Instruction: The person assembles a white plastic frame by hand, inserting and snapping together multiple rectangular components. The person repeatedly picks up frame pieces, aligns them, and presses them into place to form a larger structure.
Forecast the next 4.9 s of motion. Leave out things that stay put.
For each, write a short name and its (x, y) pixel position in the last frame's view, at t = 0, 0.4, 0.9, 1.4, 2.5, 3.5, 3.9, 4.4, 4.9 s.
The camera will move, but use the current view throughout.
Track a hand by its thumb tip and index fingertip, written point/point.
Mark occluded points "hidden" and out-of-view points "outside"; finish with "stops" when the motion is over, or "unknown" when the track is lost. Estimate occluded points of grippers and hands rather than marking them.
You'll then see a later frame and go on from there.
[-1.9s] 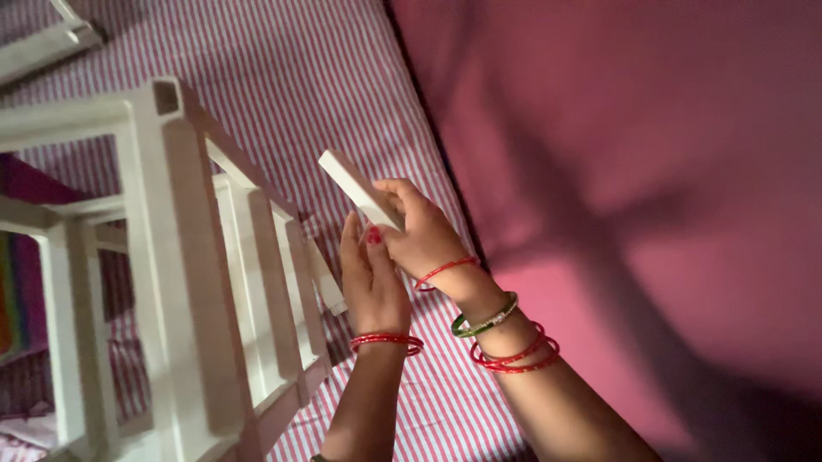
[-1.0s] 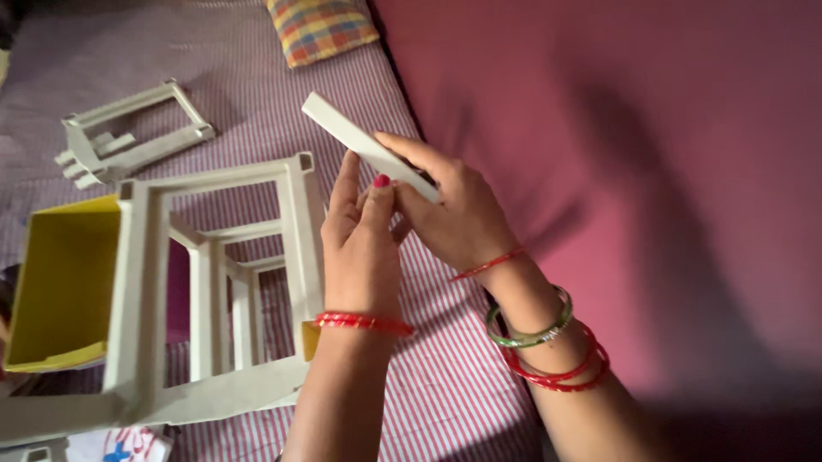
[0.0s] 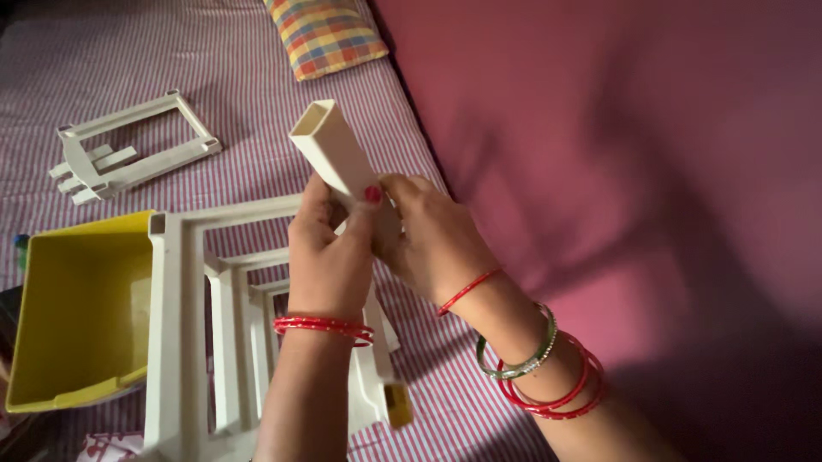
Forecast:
white hollow plastic post: (347, 169) (367, 156) (383, 170) (372, 176) (360, 177) (353, 162) stops
left hand: (372, 192)/(361, 161) (328, 198)/(319, 168) (346, 225)/(332, 190) (370, 226)/(348, 198) (375, 235)/(340, 200) (362, 240)/(320, 200) (373, 218)/(322, 175) (469, 219)/(429, 150) (574, 304)/(548, 252)
right hand: (370, 224)/(374, 187) (351, 207)/(355, 179) (360, 203)/(362, 184) (353, 205)/(358, 186) (347, 218)/(360, 195) (369, 236)/(374, 191) (397, 215)/(390, 166) (489, 228)/(492, 167) (575, 290)/(586, 228)

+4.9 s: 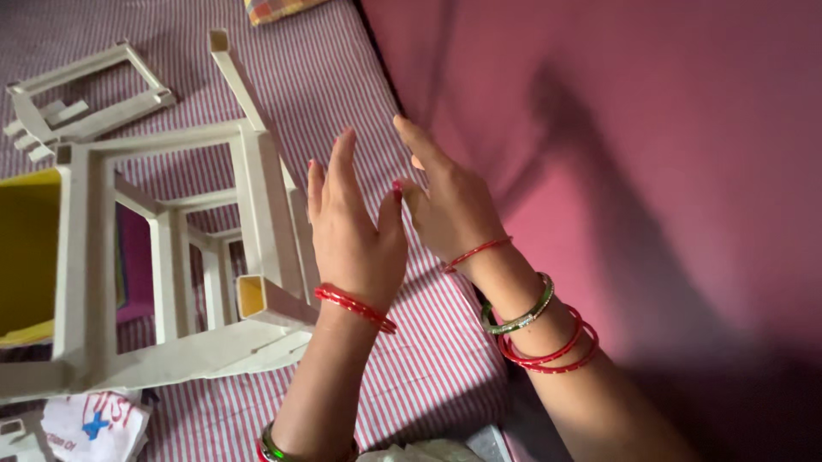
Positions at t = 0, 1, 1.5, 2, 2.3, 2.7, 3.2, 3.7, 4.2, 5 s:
white hollow plastic post: (325, 268) (325, 268) (325, 268) (325, 268) (325, 268) (335, 253) (353, 207) (359, 135) (327, 78) (76, 143)
left hand: (392, 192)/(346, 133) (375, 273)/(327, 241) (353, 284)/(316, 261) (354, 294)/(322, 284) (354, 292)/(331, 288) (355, 287)/(344, 276) (363, 250)/(363, 237) (373, 189)/(355, 166) (299, 176)/(302, 125) outside/(26, 218)
right hand: (398, 181)/(401, 115) (384, 246)/(379, 202) (367, 261)/(354, 232) (361, 280)/(347, 258) (356, 288)/(346, 269) (357, 276)/(349, 260) (371, 244)/(372, 222) (386, 194)/(392, 160) (344, 145)/(339, 104) outside/(20, 173)

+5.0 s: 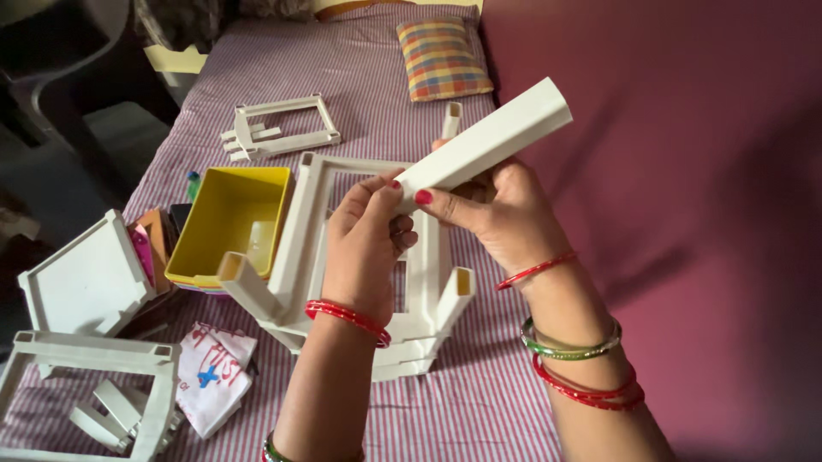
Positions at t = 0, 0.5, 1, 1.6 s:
white hollow plastic post: (480, 145) (386, 137) (360, 141) (345, 147)
left hand: (394, 187)/(404, 176) (302, 179)/(326, 161) (297, 186)/(307, 158) (310, 189)/(305, 162)
right hand: (426, 193)/(433, 151) (314, 174)/(340, 141) (295, 165)/(319, 143) (310, 170)/(326, 155)

